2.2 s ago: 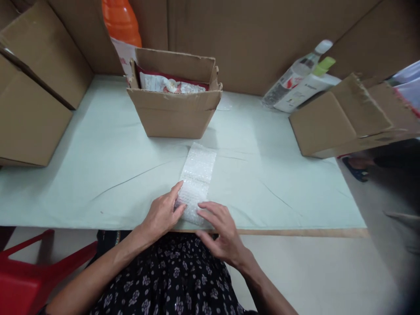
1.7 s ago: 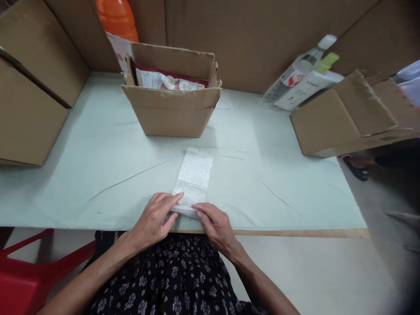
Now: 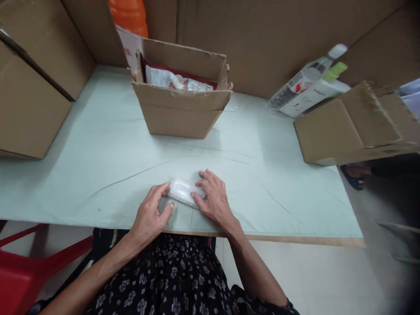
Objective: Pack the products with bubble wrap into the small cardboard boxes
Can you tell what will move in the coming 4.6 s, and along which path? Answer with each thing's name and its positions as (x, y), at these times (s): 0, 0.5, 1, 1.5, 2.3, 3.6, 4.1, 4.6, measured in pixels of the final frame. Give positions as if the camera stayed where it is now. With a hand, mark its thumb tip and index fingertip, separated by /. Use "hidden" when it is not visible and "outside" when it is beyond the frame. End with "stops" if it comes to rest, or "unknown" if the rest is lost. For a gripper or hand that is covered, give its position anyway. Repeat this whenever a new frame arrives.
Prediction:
bubble wrap sheet: (186, 192) (186, 205) (214, 151) (178, 89) (180, 95) (223, 160) hidden hidden
cardboard box with snack packets: (181, 96) (181, 96) (181, 96) (187, 95) (187, 102) (210, 161) outside (362, 184)
left hand: (170, 203)/(171, 185) (177, 198)/(179, 181) (160, 106)/(168, 82) (158, 116)/(168, 114) (156, 113)/(146, 93) (182, 168)/(174, 151) (212, 192)/(209, 185) (207, 196)/(209, 189)
right hand: (193, 193)/(195, 186) (191, 206)/(189, 195) (227, 153)/(226, 149) (191, 85)/(189, 87) (213, 120)/(217, 106) (244, 203)/(285, 166) (414, 239)/outside unknown

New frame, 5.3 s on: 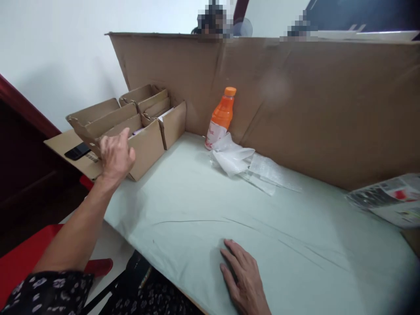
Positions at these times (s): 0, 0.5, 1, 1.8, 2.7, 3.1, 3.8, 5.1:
cardboard box with tissue packs: (135, 147) (171, 197) (178, 220) (214, 201) (223, 198) (226, 194) (250, 190) (258, 191)
bubble wrap sheet: (276, 172) (276, 172) (276, 172) (273, 174) (298, 175) (303, 278) (243, 273) (243, 273)
left hand: (135, 150)/(134, 132) (144, 217)/(153, 201) unknown
right hand: (224, 263)/(219, 250) (225, 267)/(224, 248) (223, 281)/(234, 245) (270, 187)/(271, 175) (308, 185)/(295, 183) (294, 297)/(280, 281) (267, 221)/(266, 214) (282, 263)/(285, 247)

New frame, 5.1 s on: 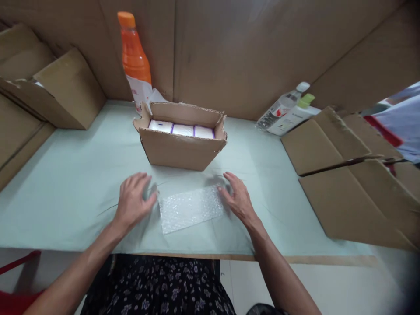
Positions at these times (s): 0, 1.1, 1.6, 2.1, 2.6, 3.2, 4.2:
cardboard box with tissue packs: (182, 138) (182, 138) (182, 138) (182, 138) (182, 138) (215, 149) (252, 164)
bubble wrap sheet: (192, 208) (175, 207) (186, 122) (185, 133) (188, 128) (215, 143) (259, 157)
left hand: (157, 189)/(152, 175) (139, 203)/(136, 185) (143, 103)/(156, 103) unknown
right hand: (219, 187)/(220, 175) (210, 202)/(209, 184) (224, 122)/(215, 121) (221, 132)/(225, 137) (224, 125)/(214, 127) (222, 167)/(225, 165) (260, 194)/(299, 176)

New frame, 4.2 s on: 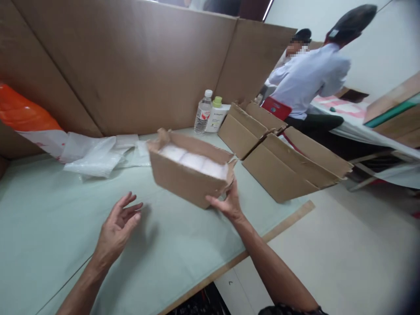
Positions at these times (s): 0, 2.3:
left hand: (139, 211)/(131, 194) outside

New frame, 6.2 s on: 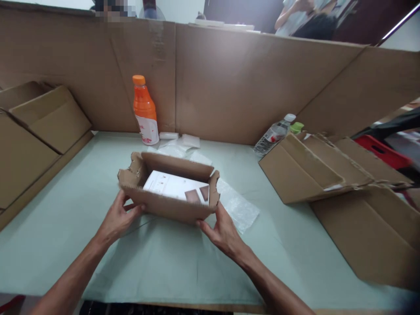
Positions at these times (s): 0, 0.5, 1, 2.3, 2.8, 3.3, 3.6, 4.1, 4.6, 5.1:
cardboard box with white carton: (171, 190) (174, 165) stops
bubble wrap sheet: (236, 205) (236, 205) (211, 215) (178, 258) (176, 243) (169, 254) (179, 216) (151, 148) (151, 157) (150, 157)
left hand: (144, 201)/(137, 186) (152, 188)/(146, 177) (161, 234)/(164, 219) (167, 265)/(174, 243) (156, 257)/(147, 234) (165, 250)/(160, 224) (153, 225)/(146, 194) (146, 170)/(150, 167) (147, 173)/(147, 164) (140, 182)/(126, 161)
right hand: (200, 219)/(204, 192) (220, 199)/(214, 183) (215, 239)/(206, 234) (192, 271)/(186, 256) (187, 251)/(182, 240) (180, 270)/(176, 247) (195, 225)/(192, 214) (158, 139)/(158, 144) (154, 160)/(141, 157) (233, 174)/(231, 169)

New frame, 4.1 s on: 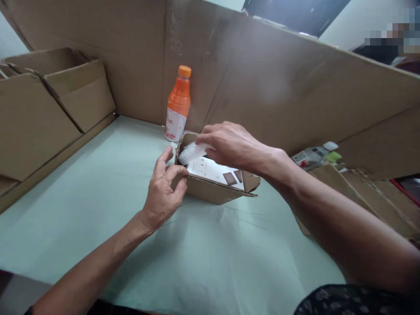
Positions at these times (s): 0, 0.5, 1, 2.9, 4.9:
cardboard box with white carton: (215, 175) (212, 176) (210, 172) outside hidden
bubble wrap sheet: (192, 153) (186, 161) (182, 160) hidden hidden
cardboard box with white product: (34, 127) (34, 127) (34, 127) hidden outside
left hand: (182, 177)/(187, 174) (181, 179)/(183, 170) (168, 185)/(156, 159) (249, 288)/(251, 276) outside
right hand: (202, 144)/(199, 149) (188, 164)/(175, 159) (282, 204)/(279, 197) outside unknown

